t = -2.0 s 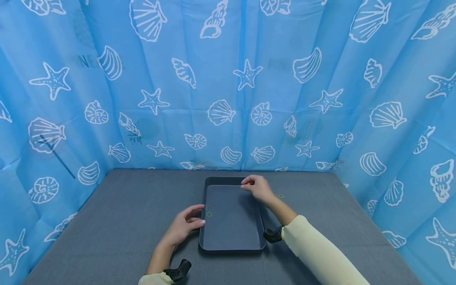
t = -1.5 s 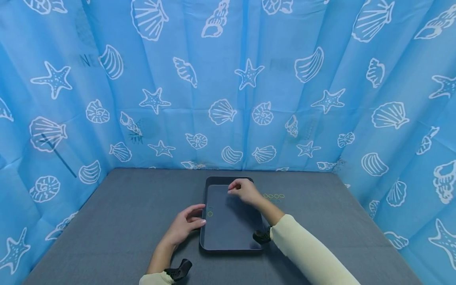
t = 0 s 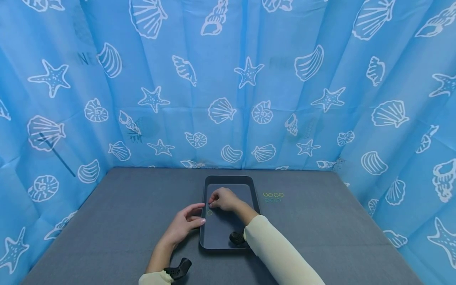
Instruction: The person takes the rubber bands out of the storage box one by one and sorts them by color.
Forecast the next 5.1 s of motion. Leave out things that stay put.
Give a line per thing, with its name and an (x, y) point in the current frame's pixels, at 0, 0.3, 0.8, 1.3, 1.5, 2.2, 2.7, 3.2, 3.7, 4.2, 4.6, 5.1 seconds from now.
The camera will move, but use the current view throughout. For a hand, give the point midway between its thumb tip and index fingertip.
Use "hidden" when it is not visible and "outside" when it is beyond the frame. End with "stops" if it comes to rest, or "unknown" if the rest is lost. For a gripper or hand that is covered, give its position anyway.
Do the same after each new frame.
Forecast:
green rubber band: (210, 207) (211, 207) (211, 207) (219, 198) (226, 193) (252, 187) (266, 192) (277, 197) (283, 200) stops
right hand: (215, 206) (215, 207) (216, 206) (224, 196) (230, 192) (256, 186) (271, 192) (281, 196) (288, 198) (290, 199) (288, 196) (278, 188)

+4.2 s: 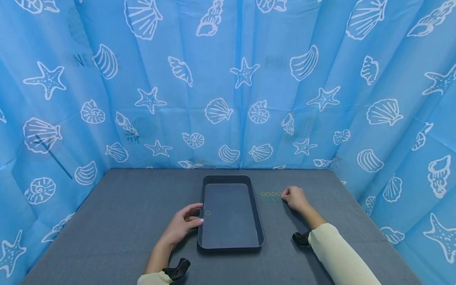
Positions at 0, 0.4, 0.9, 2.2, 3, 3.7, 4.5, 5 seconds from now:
yellow rubber band: (208, 213) (208, 213) (208, 213) (208, 213) (208, 213) (208, 213) (209, 212) (213, 201)
right hand: (287, 197) (285, 194) (275, 187) (237, 188) (215, 203) (211, 210) (213, 210) (217, 200)

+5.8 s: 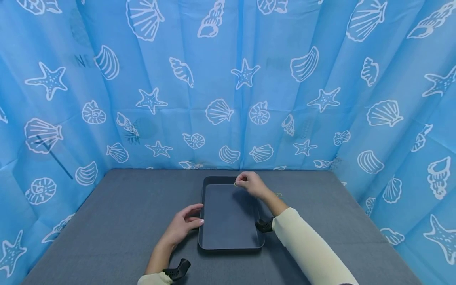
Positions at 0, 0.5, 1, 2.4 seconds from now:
yellow rubber band: (236, 185) (252, 186) (265, 191) (285, 195)
right hand: (241, 184) (257, 183) (269, 189) (290, 194)

